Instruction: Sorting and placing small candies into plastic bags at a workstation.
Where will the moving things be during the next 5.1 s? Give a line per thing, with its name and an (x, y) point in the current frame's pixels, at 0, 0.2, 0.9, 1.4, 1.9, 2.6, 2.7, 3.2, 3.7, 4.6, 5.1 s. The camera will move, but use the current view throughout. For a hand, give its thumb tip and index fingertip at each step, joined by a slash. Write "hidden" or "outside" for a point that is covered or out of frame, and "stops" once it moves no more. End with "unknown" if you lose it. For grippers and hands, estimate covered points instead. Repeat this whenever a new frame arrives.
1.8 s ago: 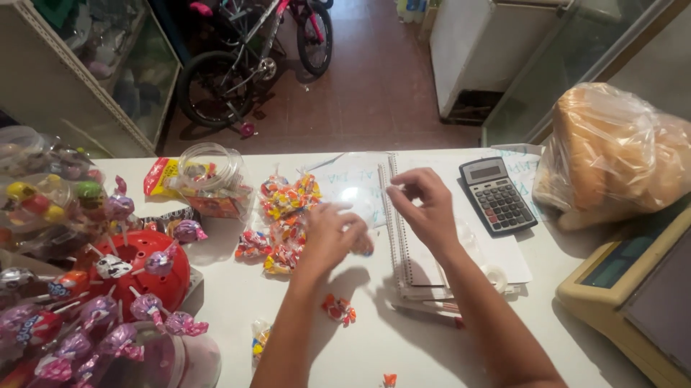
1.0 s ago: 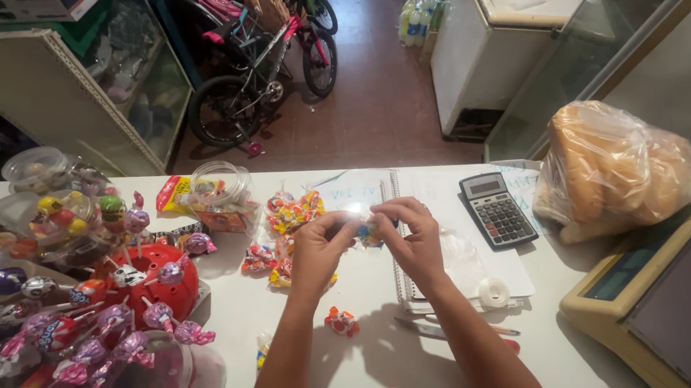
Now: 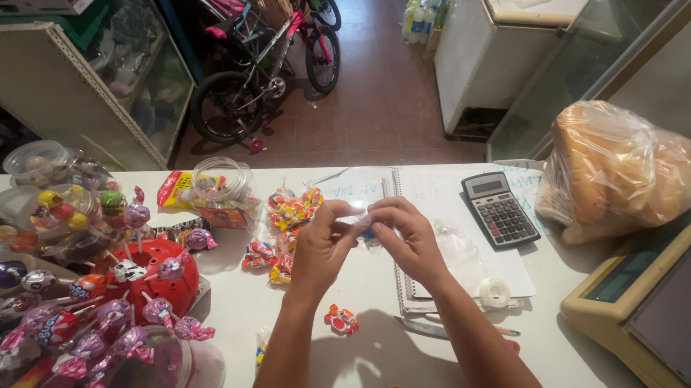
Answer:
small clear bag of candies: (367, 233) (366, 234) (363, 238) (364, 241) (366, 246) (365, 250) (366, 251) (368, 228) (375, 214) (356, 264) (361, 258)
left hand: (364, 225)/(359, 212) (362, 226)/(354, 211) (359, 225)/(359, 213) (354, 247)/(359, 224) (358, 247)/(365, 225) (361, 244)/(359, 240) (362, 239)/(364, 235) (359, 234)/(363, 228) (360, 225)/(361, 214) (370, 269)/(371, 263) (361, 252)/(359, 246)
right hand: (375, 226)/(365, 223) (373, 226)/(363, 222) (364, 230)/(365, 224) (367, 237)/(367, 231) (366, 241)/(368, 236) (366, 237)/(365, 231) (365, 237)/(367, 231) (363, 238)/(365, 231) (366, 231)/(369, 228) (370, 263)/(367, 258) (369, 253)/(365, 243)

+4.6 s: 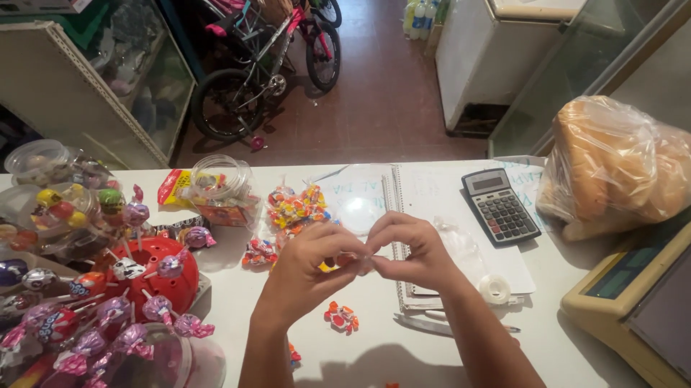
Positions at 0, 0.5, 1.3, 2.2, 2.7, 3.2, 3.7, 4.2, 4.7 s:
small clear bag of candies: (354, 261) (359, 256) (355, 252) (363, 254) (362, 256) (326, 250) (289, 264) (260, 276) (260, 276)
small clear bag of candies: (293, 355) (293, 355) (293, 355) (293, 355) (293, 355) (293, 355) (293, 355) (284, 363) (371, 274)
left hand: (368, 267)/(369, 260) (360, 249)/(357, 243) (357, 235)/(352, 233) (354, 242)/(366, 230) (345, 250)/(344, 227) (337, 263)/(336, 251) (260, 266)/(261, 255) (275, 337)/(270, 333) (348, 261)/(357, 252)
right hand: (369, 260)/(365, 255) (367, 250)/(363, 241) (370, 239)/(357, 228) (369, 239)/(368, 234) (371, 231)/(370, 239) (354, 248)/(349, 235) (376, 246)/(375, 226) (388, 243)/(389, 222) (361, 271)/(354, 244)

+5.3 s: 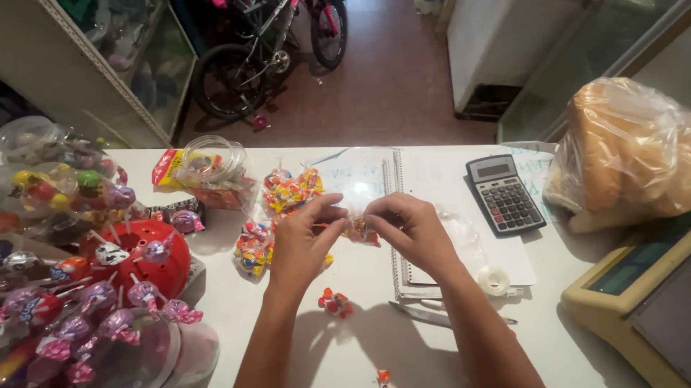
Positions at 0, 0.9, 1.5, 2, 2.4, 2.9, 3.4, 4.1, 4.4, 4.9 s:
small clear bag of candies: (362, 230) (356, 249) (354, 241) (367, 256) (379, 270) (365, 255) (368, 260) (378, 258) stops
left hand: (345, 226)/(342, 197) (353, 238)/(359, 227) (351, 233)/(360, 223) (368, 241)/(371, 223) (370, 248)/(375, 247) (358, 241)/(361, 243) (371, 246)/(368, 246) (374, 243)/(374, 242) (376, 243)/(373, 242) (370, 245)/(372, 241)
right hand: (367, 220)/(361, 213) (367, 233)/(357, 229) (366, 239)/(351, 226) (370, 237)/(361, 232) (366, 248)/(363, 250) (380, 205)/(368, 203) (385, 198)/(384, 188) (359, 174)/(359, 172) (357, 178)/(360, 175) (374, 180)/(375, 176)

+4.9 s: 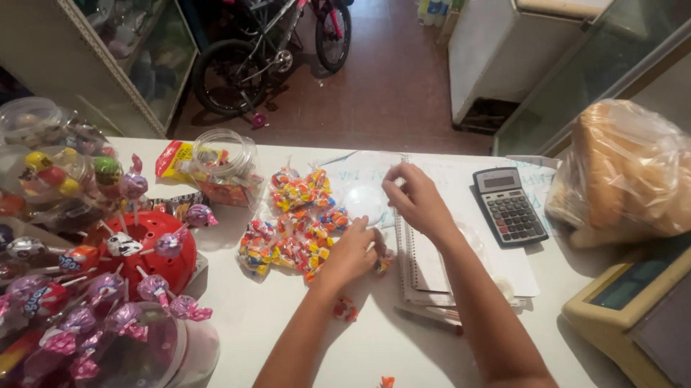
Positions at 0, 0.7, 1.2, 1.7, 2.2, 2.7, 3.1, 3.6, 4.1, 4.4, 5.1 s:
small clear bag of candies: (382, 261) (391, 240) (398, 242) (393, 225) (400, 221) (395, 232) (399, 267) (402, 286) (391, 267) (387, 264) (384, 244)
left hand: (376, 249)/(378, 245) (380, 222)/(377, 221) (386, 229)/(383, 205) (387, 226)/(380, 218) (392, 223)/(388, 216) (384, 243)/(386, 233) (383, 256)/(392, 261) (383, 264)/(393, 269) (375, 245)/(384, 247) (377, 244)/(385, 244) (372, 243)/(371, 212)
right hand: (387, 183)/(387, 179) (395, 247)/(405, 231) (393, 231)/(400, 219) (396, 231)/(408, 228) (394, 226)/(407, 212) (409, 225)/(407, 222) (400, 238)/(396, 240) (389, 252)/(384, 229) (390, 234)/(389, 238) (389, 233)/(396, 232) (377, 244)/(375, 241)

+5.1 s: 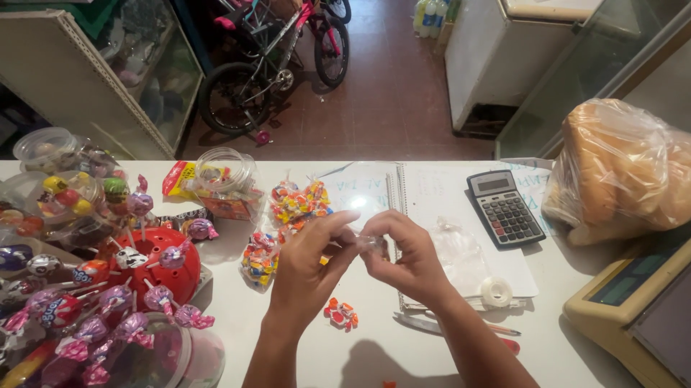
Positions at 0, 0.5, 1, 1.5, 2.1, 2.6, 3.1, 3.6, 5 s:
small clear bag of candies: (371, 247) (372, 242) (371, 254) (370, 257) (376, 297) (384, 246) (382, 242) (378, 254) (334, 258)
left hand: (360, 247)/(357, 217) (360, 243)/(350, 220) (360, 246)/(350, 219) (359, 247)/(348, 214) (361, 259)/(352, 220) (367, 251)/(350, 229) (381, 252)/(353, 217) (371, 240)/(345, 219) (331, 239)/(329, 234)
right hand: (366, 247)/(364, 245) (374, 236)/(363, 236) (377, 240)/(363, 238) (376, 243)/(372, 243) (373, 273)/(372, 273) (396, 227)/(395, 225) (386, 235)/(384, 234) (380, 235)/(378, 237) (381, 213)/(376, 201)

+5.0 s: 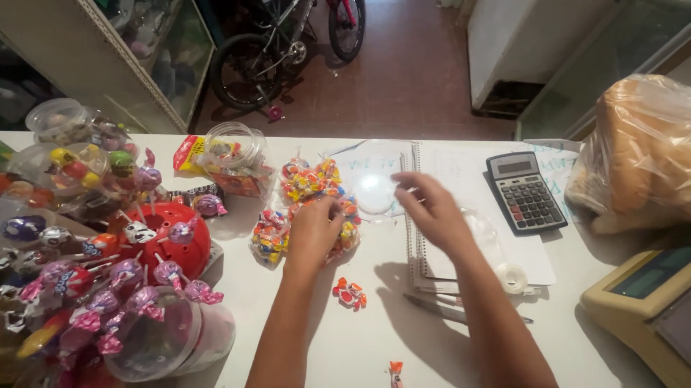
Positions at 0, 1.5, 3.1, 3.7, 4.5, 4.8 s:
small clear bag of candies: (345, 237) (338, 250) stops
orange twist-wrapped candy: (396, 375) (396, 375) hidden hidden (358, 321) (357, 316)
left hand: (343, 218)/(341, 213) outside outside outside (301, 384)/(294, 364) (337, 344)/(331, 310)
right hand: (395, 193)/(391, 181) (426, 318)/(439, 353) (374, 346)/(375, 343) (406, 359)/(402, 339) (370, 313)/(371, 293) (375, 329)/(366, 325)

